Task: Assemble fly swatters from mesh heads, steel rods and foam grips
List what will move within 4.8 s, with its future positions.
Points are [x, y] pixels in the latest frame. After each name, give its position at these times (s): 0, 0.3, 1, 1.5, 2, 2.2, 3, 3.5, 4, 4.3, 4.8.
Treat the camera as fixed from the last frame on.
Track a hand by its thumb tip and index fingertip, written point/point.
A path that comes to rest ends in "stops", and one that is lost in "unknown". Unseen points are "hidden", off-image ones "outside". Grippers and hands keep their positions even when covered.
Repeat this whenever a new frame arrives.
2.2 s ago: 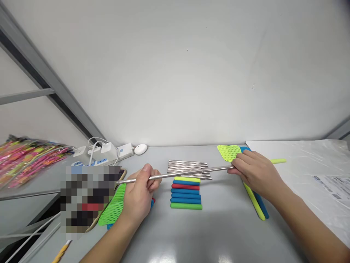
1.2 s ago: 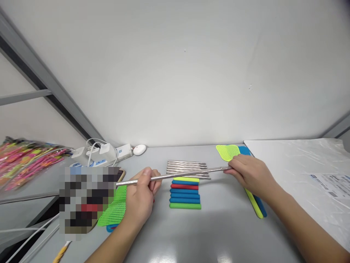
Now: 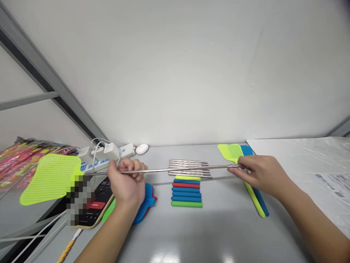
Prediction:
yellow fly swatter: [139, 172] [152, 175] [164, 174] [175, 181] [180, 195] [174, 189] [249, 156] [265, 169] [261, 169] [259, 168] [242, 168]
yellow fly swatter: [243, 180] [243, 180] [243, 180] [243, 180] [243, 180] [243, 180] [243, 180] [243, 180] [243, 180] [243, 173] [226, 173]
blue fly swatter: [255, 190] [255, 190] [255, 190] [255, 190] [255, 190] [255, 190] [255, 190] [255, 190] [258, 174] [253, 170] [235, 172]
left hand: [116, 157]/[129, 174] [130, 161]/[144, 178] [124, 168]/[143, 170] [149, 172]/[167, 176] [178, 187]/[198, 190] [168, 178]/[186, 174] [182, 201]/[202, 197] [189, 203]/[203, 206] [189, 203]/[202, 206] [189, 204]/[203, 206] [192, 210]/[204, 210]
right hand: [231, 169]/[248, 173] [227, 173]/[246, 176] [228, 173]/[245, 178] [205, 187]/[225, 191] [188, 204]/[195, 197] [197, 203]/[196, 205] [262, 184]/[253, 181] [270, 185]/[270, 175] [246, 192]/[260, 176] [248, 189]/[250, 175] [236, 192]/[233, 176]

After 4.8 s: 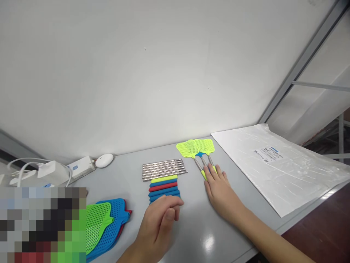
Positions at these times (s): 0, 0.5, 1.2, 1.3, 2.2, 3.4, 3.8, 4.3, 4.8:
yellow fly swatter: [210, 159] [208, 159] [210, 160] [210, 160] [212, 161] [213, 161] [210, 166] stops
green foam grip: [179, 198] [179, 198] [179, 198] [179, 198] [179, 198] [179, 198] [179, 198] [179, 198] [174, 208]
left hand: [171, 210]/[183, 206] [172, 211]/[184, 209] [220, 200]/[214, 178] [218, 197]/[213, 179] [215, 196]/[212, 182] [216, 194]/[214, 179] [217, 194]/[213, 178] [221, 204]/[212, 182] [183, 215]/[175, 215]
right hand: [208, 181]/[205, 168] [202, 183]/[202, 170] [217, 185]/[213, 172] [218, 185]/[213, 171] [220, 186]/[212, 173] [225, 191]/[217, 182] [224, 191]/[215, 181] [221, 192]/[215, 185] [168, 160]/[169, 163]

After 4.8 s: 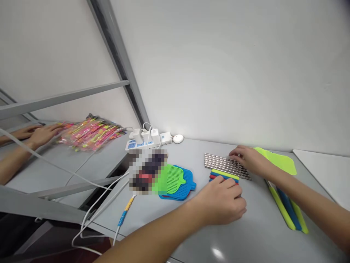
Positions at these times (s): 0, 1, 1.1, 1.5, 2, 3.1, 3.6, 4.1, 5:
green foam grip: [227, 198] [246, 211] [252, 210] [232, 182] [228, 184] [224, 197] [233, 200] [228, 197] [239, 192]
telescopic steel rod: [225, 156] [232, 147] [245, 147] [266, 180] [260, 184] [249, 199] [251, 198] [254, 198] [260, 192]
left hand: [247, 211]/[235, 206] [237, 203]/[236, 206] [243, 204]/[241, 204] [236, 186]/[238, 182] [233, 187]/[239, 184] [205, 169]/[232, 169] [248, 195]/[248, 190] [239, 188]/[242, 185] [245, 200]/[239, 198]
right hand: [233, 155]/[231, 158] [238, 151]/[238, 150] [253, 155]/[253, 153] [275, 182]/[276, 178] [270, 187]/[273, 183] [261, 208]/[250, 208] [269, 202]/[251, 198] [259, 201]/[261, 210] [264, 191]/[262, 173]

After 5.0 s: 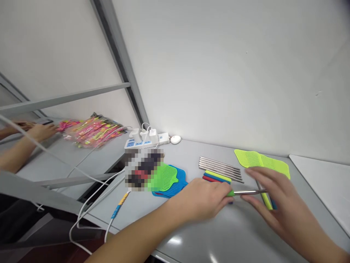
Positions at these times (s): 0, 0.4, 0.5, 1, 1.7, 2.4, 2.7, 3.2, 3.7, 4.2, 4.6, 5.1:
green foam grip: [229, 194] [149, 173] [145, 176] [134, 202] hidden hidden hidden hidden hidden hidden hidden hidden
telescopic steel rod: [246, 193] [153, 158] [149, 161] [139, 188] [235, 146] [255, 193] [255, 192] [258, 194] [258, 195] [259, 196] [259, 198] [255, 195]
green mesh swatter head: [163, 178] [169, 180] [165, 181] [161, 189] [291, 156] [281, 166] [283, 166] [285, 167] [284, 169] [286, 169] [285, 172] [298, 178]
left hand: [230, 200]/[227, 198] [153, 171]/[156, 176] [148, 176]/[151, 182] [133, 199]/[144, 206] [232, 152]/[237, 174] [255, 196]/[258, 207] [254, 196]/[257, 207] [255, 198]/[259, 211] [255, 199]/[260, 213] [258, 200]/[259, 214] [258, 201]/[259, 213] [243, 202]/[243, 207]
right hand: [250, 193]/[248, 175] [166, 210]/[165, 182] [157, 211]/[157, 182] [159, 205]/[157, 194] [294, 165]/[289, 183] [291, 170]/[294, 189] [293, 170]/[294, 188] [293, 171]/[297, 188] [291, 173]/[296, 184] [276, 174]/[289, 193] [272, 177]/[280, 191] [273, 180]/[278, 196]

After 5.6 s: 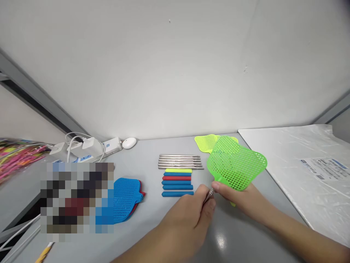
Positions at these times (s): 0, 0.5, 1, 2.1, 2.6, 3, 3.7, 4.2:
green foam grip: hidden hidden hidden [145, 184] [125, 168] [152, 185] [105, 164] [108, 188]
telescopic steel rod: [209, 194] [214, 191] [212, 180] [215, 166] [207, 154] [242, 179] [236, 161] [229, 178]
green mesh swatter head: [235, 164] [244, 164] [263, 155] [302, 149] [314, 138] [343, 159] [332, 162] [325, 164]
left hand: [213, 198]/[209, 211] [214, 194]/[209, 213] [200, 190]/[196, 192] [179, 175]/[186, 174] [163, 165]/[170, 164] [198, 182]/[194, 183] [155, 159]/[150, 167] [197, 179]/[188, 185]
right hand: [213, 184]/[221, 192] [216, 179]/[220, 187] [218, 169]/[224, 182] [232, 153]/[245, 174] [251, 138]/[260, 157] [217, 171]/[232, 190] [242, 152]/[256, 172] [223, 168]/[234, 190]

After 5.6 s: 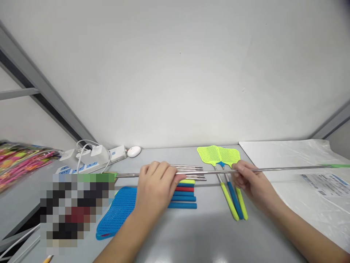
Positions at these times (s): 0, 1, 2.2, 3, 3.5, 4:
green foam grip: [98, 178] hidden [167, 175] [199, 195] [185, 185] [169, 175]
telescopic steel rod: [216, 172] [251, 176] [257, 171] [276, 186] [265, 181] [247, 169]
green mesh swatter head: [336, 167] hidden hidden hidden hidden [332, 159]
left hand: [182, 174]/[176, 176] [173, 172]/[168, 186] [158, 163]/[151, 181] [197, 188]/[189, 205] [182, 176]/[171, 193] [166, 166]/[155, 183]
right hand: [236, 166]/[241, 179] [234, 168]/[244, 186] [241, 160]/[245, 175] [229, 179]/[241, 198] [246, 169]/[254, 194] [254, 155]/[263, 178]

